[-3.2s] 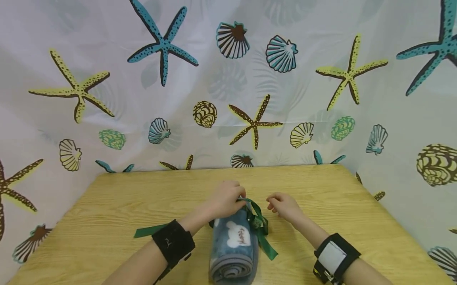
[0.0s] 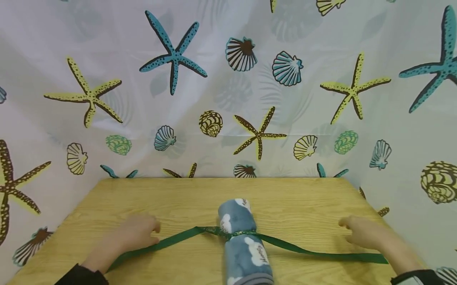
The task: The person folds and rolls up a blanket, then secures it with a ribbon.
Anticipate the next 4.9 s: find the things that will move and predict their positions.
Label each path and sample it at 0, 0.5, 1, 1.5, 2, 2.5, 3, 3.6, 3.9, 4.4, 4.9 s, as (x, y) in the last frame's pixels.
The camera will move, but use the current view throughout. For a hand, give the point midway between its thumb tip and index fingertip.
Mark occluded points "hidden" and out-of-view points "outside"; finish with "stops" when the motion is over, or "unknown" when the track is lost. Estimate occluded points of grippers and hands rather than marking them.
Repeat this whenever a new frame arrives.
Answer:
green printed ribbon: (241, 234) (239, 234) (241, 239) (240, 244) (240, 244) (238, 244) (237, 243) (242, 227) stops

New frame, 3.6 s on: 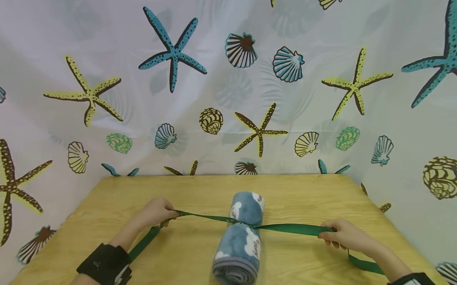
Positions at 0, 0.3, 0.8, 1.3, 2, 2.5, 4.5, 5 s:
left hand: (181, 214) (188, 209) (243, 221) (238, 216) (235, 223) (221, 213) (219, 200) (217, 202)
right hand: (319, 234) (307, 225) (306, 217) (310, 217) (256, 238) (259, 239) (311, 249) unknown

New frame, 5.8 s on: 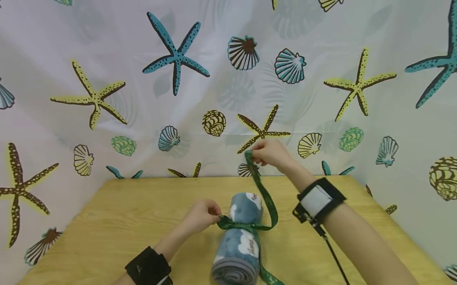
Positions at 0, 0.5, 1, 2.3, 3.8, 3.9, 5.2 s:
green printed ribbon: (243, 226) (240, 224) (242, 224) (241, 220) (238, 217) (238, 218) (238, 229)
left hand: (222, 215) (224, 215) (225, 213) (231, 204) (201, 223) (200, 224) unknown
right hand: (252, 155) (216, 169) (254, 225) (252, 203) (241, 200) stops

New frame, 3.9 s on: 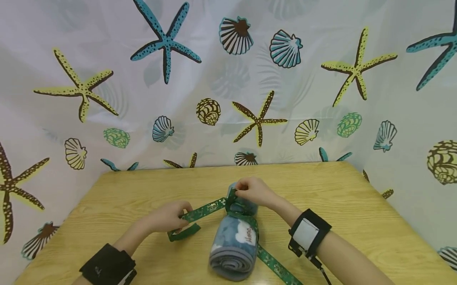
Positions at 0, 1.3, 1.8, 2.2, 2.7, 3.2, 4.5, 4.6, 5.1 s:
green printed ribbon: (234, 208) (234, 219) (235, 215) (236, 215) (237, 212) (233, 216) stops
right hand: (237, 190) (234, 191) (234, 190) (234, 189) (234, 189) (227, 189) (238, 207) stops

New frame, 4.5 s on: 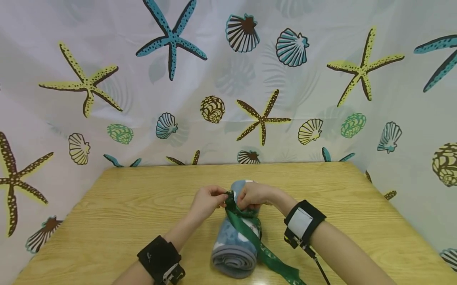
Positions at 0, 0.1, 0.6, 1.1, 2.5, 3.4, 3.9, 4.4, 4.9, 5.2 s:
green printed ribbon: (239, 215) (238, 216) (239, 216) (239, 215) (245, 214) (247, 205) (248, 205) (249, 208) (251, 205) (253, 206)
right hand: (241, 205) (241, 206) (241, 206) (240, 205) (248, 206) (247, 195) (252, 198) (254, 205) (256, 199) (262, 198)

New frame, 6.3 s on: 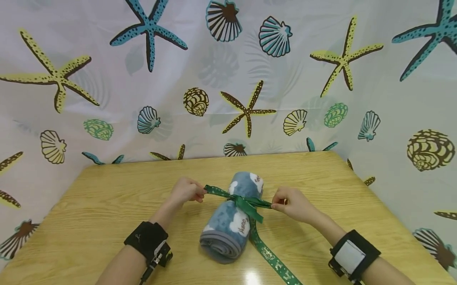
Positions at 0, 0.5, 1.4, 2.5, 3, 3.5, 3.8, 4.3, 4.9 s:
green printed ribbon: (241, 202) (237, 201) (239, 202) (241, 198) (236, 200) (229, 199) (229, 200) (228, 200) (235, 201)
left hand: (208, 188) (214, 179) (204, 189) (240, 189) (217, 199) (207, 207) (206, 216) (191, 219) (211, 183)
right hand: (270, 203) (259, 177) (260, 198) (283, 181) (270, 184) (228, 197) (229, 198) (231, 197) (252, 195)

